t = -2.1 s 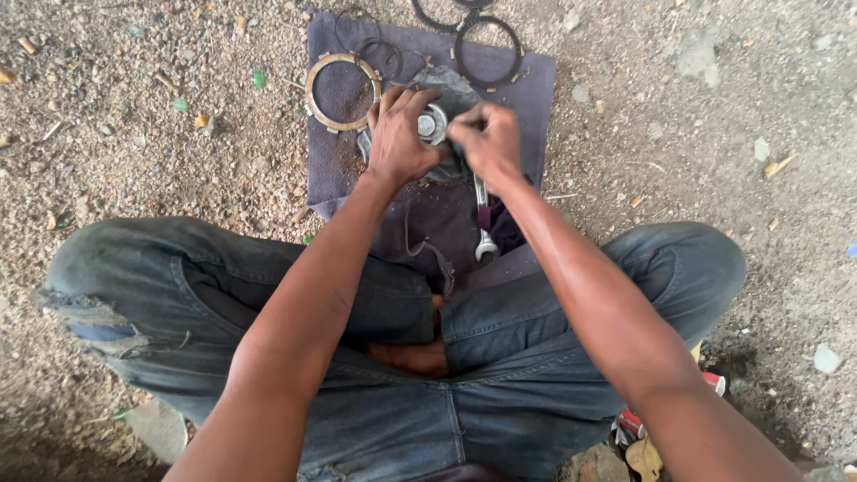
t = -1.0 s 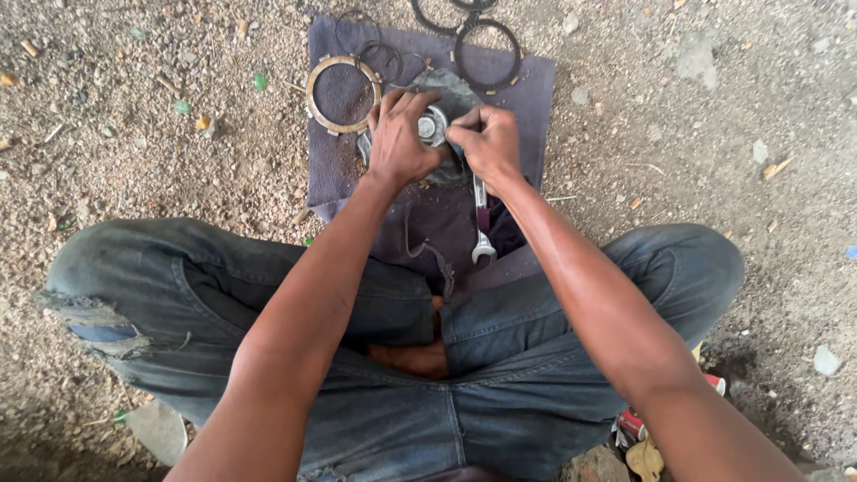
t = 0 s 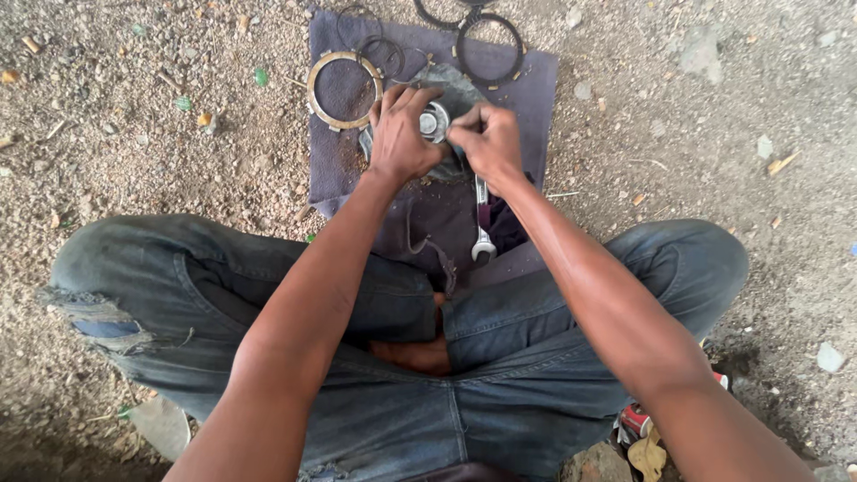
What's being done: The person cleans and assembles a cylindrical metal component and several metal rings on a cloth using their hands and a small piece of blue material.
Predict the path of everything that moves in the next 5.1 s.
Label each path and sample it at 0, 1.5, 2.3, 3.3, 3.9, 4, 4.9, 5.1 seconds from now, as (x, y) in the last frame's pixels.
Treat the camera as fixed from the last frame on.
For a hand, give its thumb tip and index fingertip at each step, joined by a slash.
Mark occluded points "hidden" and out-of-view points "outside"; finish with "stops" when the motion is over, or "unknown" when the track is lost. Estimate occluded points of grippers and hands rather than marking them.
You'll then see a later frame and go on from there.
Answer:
small piece of blue material: (474, 127) (477, 123) (483, 97) (448, 90) (443, 90) (435, 79) (444, 89) (450, 106)
left hand: (444, 143)/(438, 91) (447, 152)/(435, 95) (444, 153)/(427, 83) (438, 150)/(411, 92) (428, 145)/(416, 89) (437, 152)/(416, 92) (433, 151)/(413, 94) (429, 144)/(411, 87)
right hand: (450, 132)/(456, 131) (451, 127)/(458, 126) (462, 83)/(471, 95) (435, 80)/(446, 86) (435, 85)/(444, 86) (430, 73)/(441, 81) (432, 81)/(441, 89) (438, 92)/(446, 90)

